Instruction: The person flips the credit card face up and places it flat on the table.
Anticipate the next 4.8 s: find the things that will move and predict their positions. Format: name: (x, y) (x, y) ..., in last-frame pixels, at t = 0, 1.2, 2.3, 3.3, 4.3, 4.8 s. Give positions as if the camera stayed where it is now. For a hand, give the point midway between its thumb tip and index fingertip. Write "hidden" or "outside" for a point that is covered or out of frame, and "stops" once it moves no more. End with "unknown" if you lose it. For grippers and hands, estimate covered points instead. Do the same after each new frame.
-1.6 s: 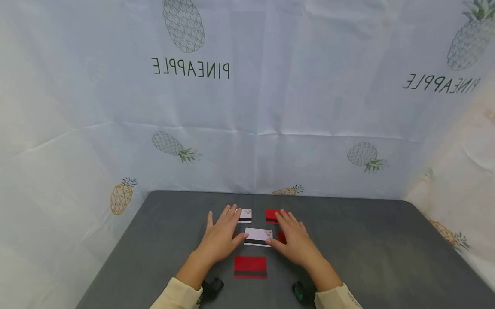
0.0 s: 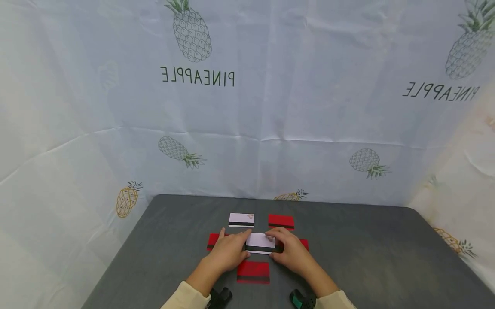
left hand: (250, 247) (262, 245) (266, 248) (255, 246) (249, 246) (249, 245)

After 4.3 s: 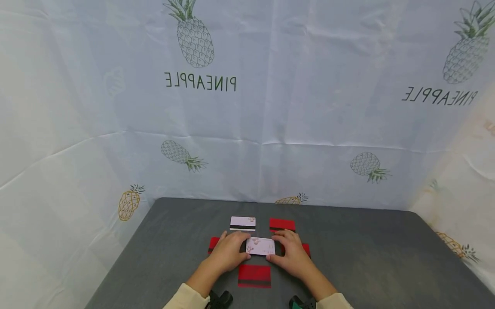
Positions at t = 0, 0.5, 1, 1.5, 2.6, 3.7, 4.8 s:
left hand: (250, 249) (250, 248) (250, 248) (250, 249) (211, 251) stops
right hand: (268, 250) (269, 250) (269, 250) (268, 250) (264, 245) (232, 250) (233, 245)

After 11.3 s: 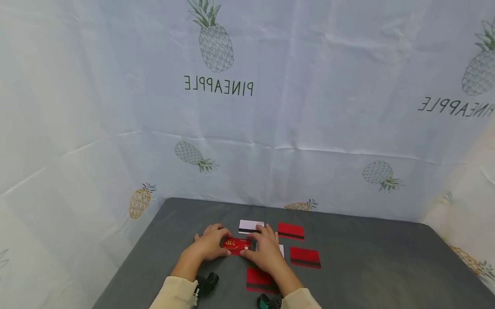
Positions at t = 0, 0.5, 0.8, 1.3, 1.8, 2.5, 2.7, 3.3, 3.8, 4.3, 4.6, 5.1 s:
pale pink floral card: (251, 227) (251, 227) (251, 227) (256, 229) (255, 228) (256, 227) (255, 227) (255, 224) (262, 223) (263, 222) stops
left hand: (230, 249) (229, 250) (229, 250) (237, 234) (240, 229) (242, 230) (243, 230) (243, 228) (253, 227) (256, 225) stops
right hand: (244, 247) (257, 229) (259, 230) (259, 231) (259, 231) (260, 231) (261, 232) (261, 229) (258, 227) (256, 226) (257, 225) (259, 221)

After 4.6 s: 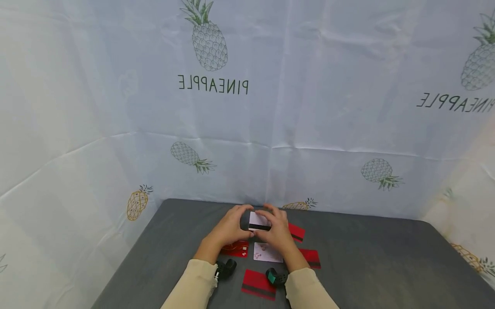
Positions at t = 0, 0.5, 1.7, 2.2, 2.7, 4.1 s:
pale pink floral card: (259, 221) (261, 219) (247, 220) (247, 225) (248, 229) (244, 231)
left hand: (254, 224) (253, 223) (244, 223) (241, 228) stops
right hand: (255, 225) (257, 221) (252, 222) (255, 229) (255, 232) (300, 236)

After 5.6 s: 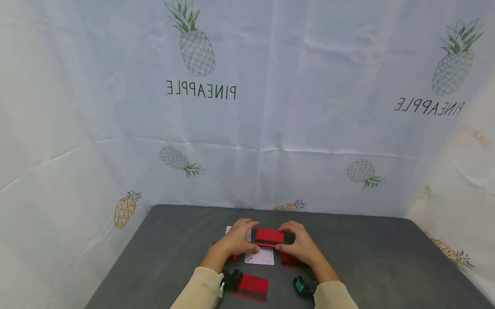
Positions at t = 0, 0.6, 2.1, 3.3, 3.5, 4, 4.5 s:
left hand: (259, 239) (261, 239) (269, 235) (264, 233) (263, 233) (260, 236) (259, 236)

